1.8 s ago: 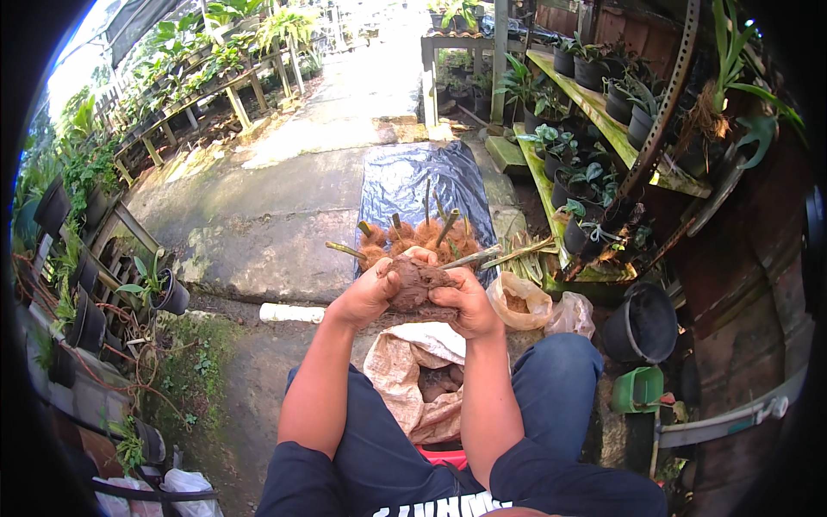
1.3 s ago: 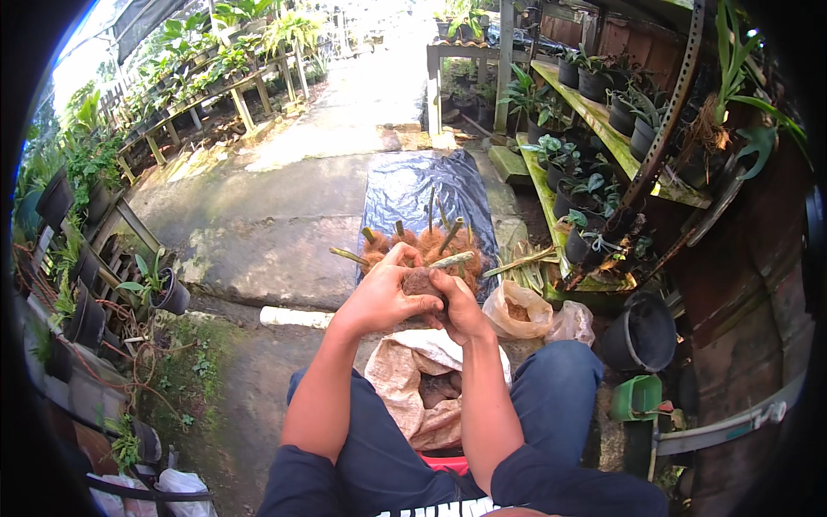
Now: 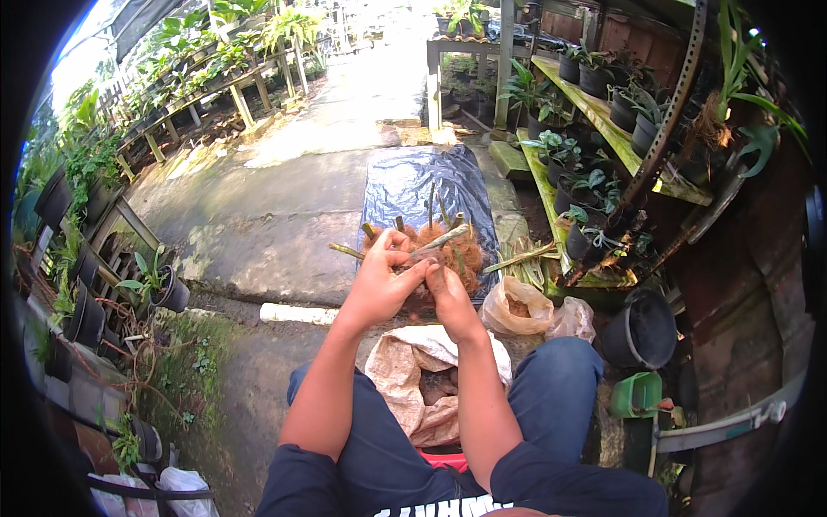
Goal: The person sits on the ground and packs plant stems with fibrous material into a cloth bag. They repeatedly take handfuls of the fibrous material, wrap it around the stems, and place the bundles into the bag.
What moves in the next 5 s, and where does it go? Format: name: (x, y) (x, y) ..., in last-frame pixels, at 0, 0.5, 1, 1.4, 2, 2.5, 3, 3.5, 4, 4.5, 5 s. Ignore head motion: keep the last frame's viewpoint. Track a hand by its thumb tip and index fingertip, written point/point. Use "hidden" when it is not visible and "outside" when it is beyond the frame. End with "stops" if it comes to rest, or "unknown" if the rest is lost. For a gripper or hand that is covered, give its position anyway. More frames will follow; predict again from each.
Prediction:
plant stem cutting with soil ball: (419, 262) (427, 260) (422, 259) (422, 265) (417, 263) (353, 228) (369, 243) (398, 261) (411, 267) (411, 260) (379, 185)
brown lump of soil: hidden hidden (458, 257) (459, 254) (492, 254) hidden hidden hidden hidden hidden hidden
left hand: (426, 265)/(416, 269) (432, 265)/(424, 267) (430, 270)/(415, 263) (439, 280)/(426, 261) (425, 271)/(415, 257) (365, 225)/(360, 225) (382, 241)/(372, 240) (408, 263)/(392, 255) (416, 285)/(404, 247) (407, 290)/(408, 243) (329, 210)/(347, 215)
right hand: (426, 266)/(408, 266) (455, 247)/(420, 251) (486, 241)/(453, 236) (487, 239)/(449, 243) (523, 240)/(484, 243) (421, 309)/(433, 297) (421, 374)/(432, 363) (424, 267)/(406, 272) (405, 282)/(402, 288) (386, 279)/(394, 276) (372, 196)/(388, 202)

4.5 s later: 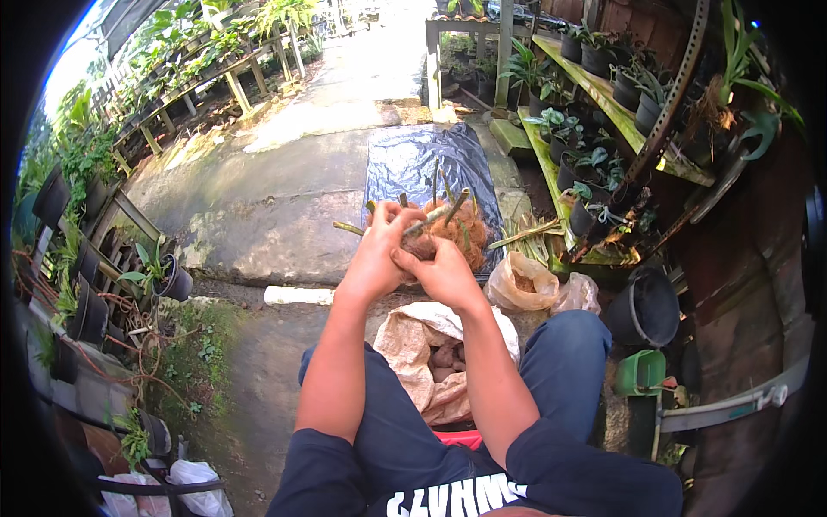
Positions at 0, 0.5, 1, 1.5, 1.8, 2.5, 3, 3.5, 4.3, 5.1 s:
plant stem cutting with soil ball: (419, 235) (388, 160) (429, 233) (420, 233) (420, 231) (417, 228) (418, 228) (415, 239) (412, 222) (411, 227)
left hand: (415, 266)/(415, 218) (337, 187)/(354, 191) (429, 236)/(419, 249) (429, 243)/(415, 235) (425, 235)/(415, 228) (424, 230)/(408, 237) (409, 218)/(409, 238) (408, 216)/(410, 243) (412, 217)/(414, 234) (403, 212)/(417, 235)
right hand: (395, 255)/(402, 251) (381, 170)/(396, 177) (421, 254)/(427, 235) (420, 258)/(433, 234) (421, 243)/(430, 233) (417, 255)/(423, 229) (406, 247)/(418, 230) (403, 246)/(429, 258) (404, 212)/(427, 252) (406, 228)/(412, 249)

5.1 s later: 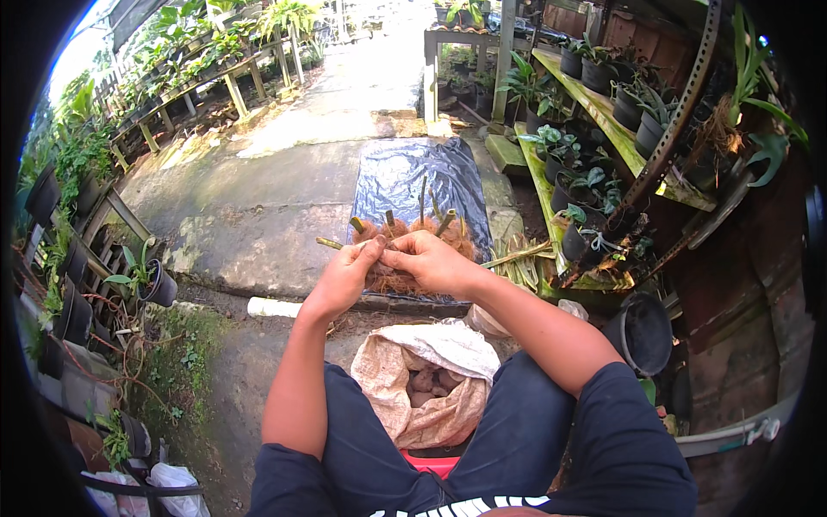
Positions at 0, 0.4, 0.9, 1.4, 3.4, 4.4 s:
left hand: (377, 237)/(392, 261) (373, 239)/(389, 257) (375, 248)/(393, 274) (400, 267)/(404, 266) (395, 262)/(391, 267) (394, 254)/(406, 260)
right hand: (379, 254)/(386, 276) (380, 262)/(389, 272) (381, 272)/(402, 285) (382, 255)/(395, 267) (390, 246)/(393, 254) (389, 235)/(391, 255)

